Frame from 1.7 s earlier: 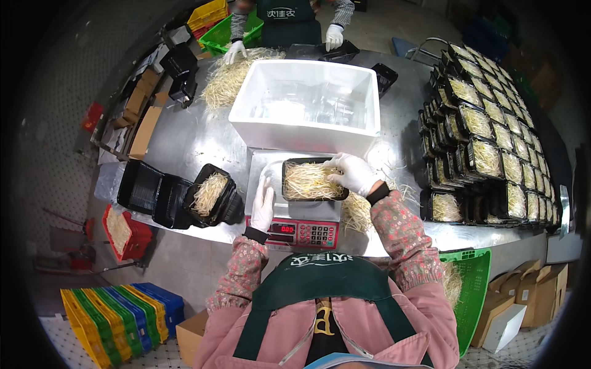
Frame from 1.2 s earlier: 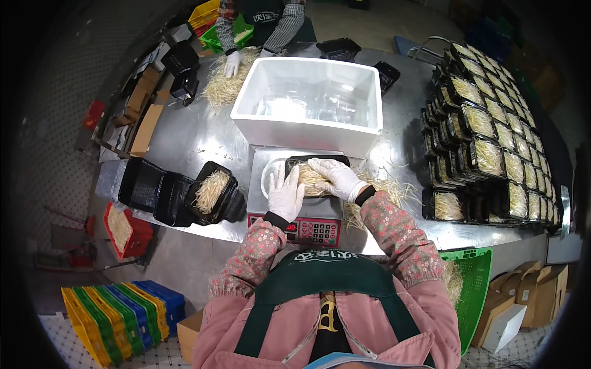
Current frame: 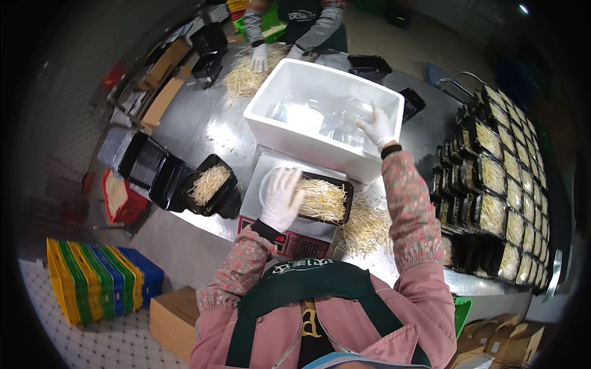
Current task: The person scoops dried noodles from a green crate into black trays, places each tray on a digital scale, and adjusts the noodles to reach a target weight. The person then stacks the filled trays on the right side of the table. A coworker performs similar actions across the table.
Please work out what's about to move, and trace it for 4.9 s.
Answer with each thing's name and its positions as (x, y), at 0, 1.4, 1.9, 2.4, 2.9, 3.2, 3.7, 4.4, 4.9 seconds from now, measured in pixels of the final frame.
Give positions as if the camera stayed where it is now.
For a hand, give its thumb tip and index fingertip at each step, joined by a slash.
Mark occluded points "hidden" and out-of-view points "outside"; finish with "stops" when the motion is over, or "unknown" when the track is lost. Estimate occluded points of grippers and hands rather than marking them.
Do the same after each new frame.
black tray of pale sprouts: (319, 198) (313, 194) (317, 194) (315, 199) (312, 197) (311, 194) (317, 208) (447, 247) (447, 247)
black tray of pale sprouts: (209, 184) (209, 184) (209, 184) (209, 184) (209, 184) (209, 184) (205, 186) (297, 184) (291, 184)
clear plastic lid: (354, 122) (313, 192) (317, 194) (315, 198) (312, 196) (311, 193) (317, 206) (448, 246) (448, 246)
bunch of pale sprouts: (366, 229) (366, 229) (366, 229) (366, 229) (366, 229) (366, 229) (366, 229) (366, 229) (391, 230)
left hand: (302, 193)/(297, 169) (289, 170)/(289, 166) (297, 173)/(295, 164) (318, 201)/(321, 178) (285, 208)/(277, 208) (290, 205)/(286, 213) (209, 200)/(206, 194) (287, 208)/(294, 194) (348, 241)/(366, 202)
right hand: (356, 123)/(373, 101) (342, 182)/(345, 177) (340, 178)/(341, 179) (342, 214)/(340, 196) (302, 181)/(310, 163) (291, 173)/(303, 174) (343, 210)/(341, 208) (431, 259)/(438, 264) (365, 242)/(383, 208)

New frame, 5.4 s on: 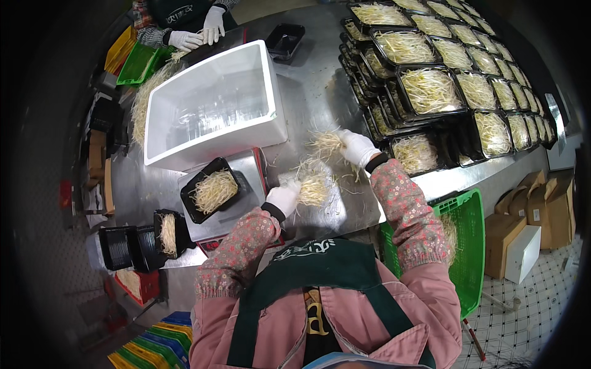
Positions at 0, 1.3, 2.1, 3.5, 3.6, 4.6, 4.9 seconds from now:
black tray of pale sprouts: (211, 190) (211, 190) (211, 190) (211, 190) (211, 190) (218, 194) (222, 184)
bunch of pale sprouts: (316, 175) (321, 166) (303, 165) (227, 186) (229, 186) (214, 197) (215, 192)
left hand: (294, 193)/(295, 188) (299, 186)/(306, 169) (293, 223)/(296, 207) (237, 196)/(219, 170) (236, 193)/(220, 171) (205, 210)/(186, 200) (217, 187)/(211, 173)
right hand: (337, 149)/(338, 145) (339, 160)/(339, 149) (316, 174)/(317, 151) (252, 184)/(241, 167) (250, 180)/(246, 171) (226, 179)/(218, 169) (221, 184)/(216, 173)

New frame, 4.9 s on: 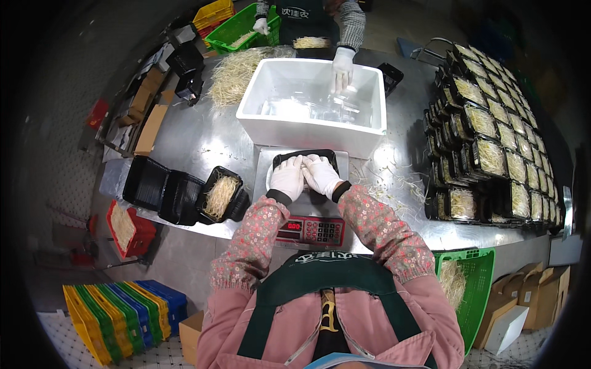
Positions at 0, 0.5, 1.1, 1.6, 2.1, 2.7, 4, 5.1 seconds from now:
small clump of sprout scraps: (392, 184) (392, 184) (392, 184) (392, 184) (392, 184) (392, 184) (392, 206) (392, 213)
left hand: (301, 172)/(299, 157) (285, 162)/(285, 150) (293, 191)/(286, 173) (299, 188)/(293, 157) (254, 175)/(238, 157) (229, 218)/(217, 211) (372, 210)/(381, 187) (367, 220)/(368, 217)
right hand: (305, 170)/(303, 159) (301, 185)/(295, 183) (297, 186)/(297, 163) (302, 180)/(301, 160) (411, 196)/(426, 187) (382, 160)/(399, 149) (391, 221)/(400, 196) (403, 214)/(402, 212)

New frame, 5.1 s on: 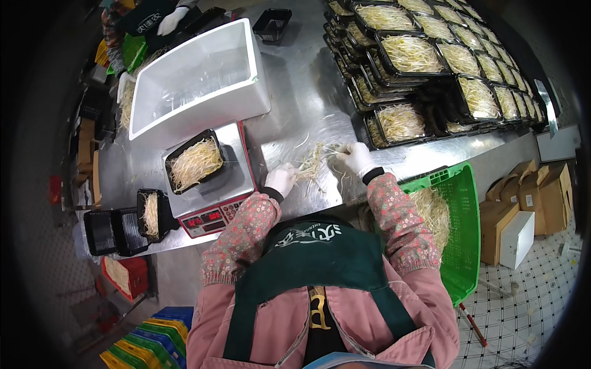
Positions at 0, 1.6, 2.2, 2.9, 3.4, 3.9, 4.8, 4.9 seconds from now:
small clump of sprout scraps: (314, 161) (199, 152) hidden hidden hidden hidden hidden hidden
left hand: (297, 176)/(299, 173) (170, 220)/(162, 209) (211, 162)/(203, 140) (194, 171)/(182, 153) (193, 165)/(189, 148) (190, 160)/(175, 140) (300, 203)/(301, 191) (300, 202)/(301, 190)
right hand: (335, 156)/(335, 154) (205, 149)/(194, 142) (198, 165)/(204, 133) (198, 170)/(191, 149) (208, 170)/(191, 148) (322, 171)/(345, 140) (428, 229)/(442, 215) (429, 231)/(442, 217)

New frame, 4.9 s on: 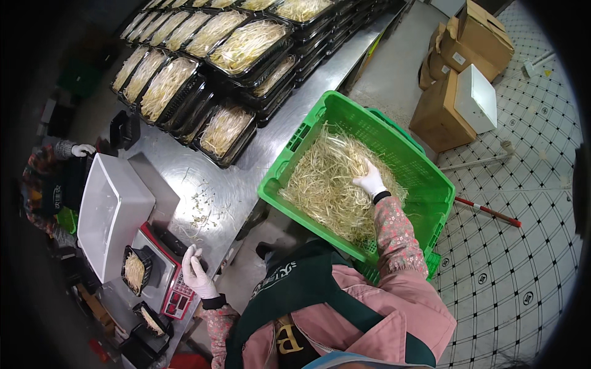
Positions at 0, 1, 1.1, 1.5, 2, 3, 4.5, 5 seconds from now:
large bunch of pale sprouts: (347, 159) (174, 206) (173, 206) (171, 199) (154, 212) (163, 191) (155, 237) (118, 269)
left hand: (193, 258)/(191, 248) (198, 261)/(165, 243) (209, 252)/(172, 230) (194, 213)/(167, 191) (181, 231)/(171, 231) (192, 200)/(179, 197) (207, 254)/(202, 243) (174, 292)/(168, 284)
right hand: (353, 181)/(358, 156) (192, 187)/(161, 161) (206, 200)/(172, 171) (203, 196)/(170, 181) (173, 182)/(164, 187) (207, 185)/(193, 171) (195, 192)/(180, 180) (166, 188)/(164, 181)

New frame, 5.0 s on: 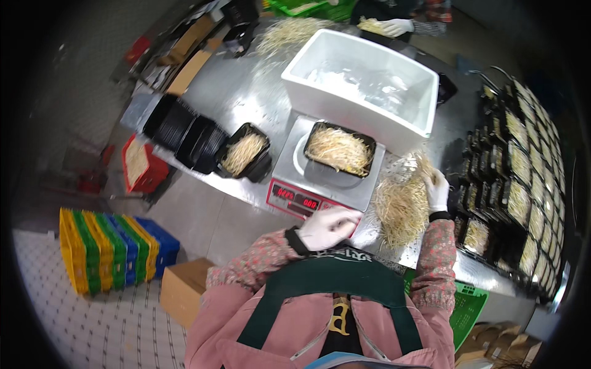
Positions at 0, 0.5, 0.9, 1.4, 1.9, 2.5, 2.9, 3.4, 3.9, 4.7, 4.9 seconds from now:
clear plastic lid: hidden hidden hidden hidden hidden hidden hidden hidden hidden (407, 94) (420, 87)
left hand: (349, 226)/(358, 218) (331, 142)/(327, 117) (330, 148)/(334, 132) (261, 109)/(261, 101) (295, 177)/(292, 155) (319, 166)/(321, 153) (327, 155)/(320, 133) (311, 145)/(305, 121) (339, 163)/(339, 142) (341, 154)/(344, 134) (312, 128)/(307, 108)
right hand: (424, 176)/(429, 171) (330, 161)/(345, 133) (343, 163)/(346, 132) (375, 151)/(396, 121) (389, 174)/(387, 169) (325, 160)/(324, 139) (326, 157)/(326, 134) (376, 149)/(386, 123) (373, 114)/(380, 101) (420, 86)/(424, 84) (446, 83)/(446, 71)

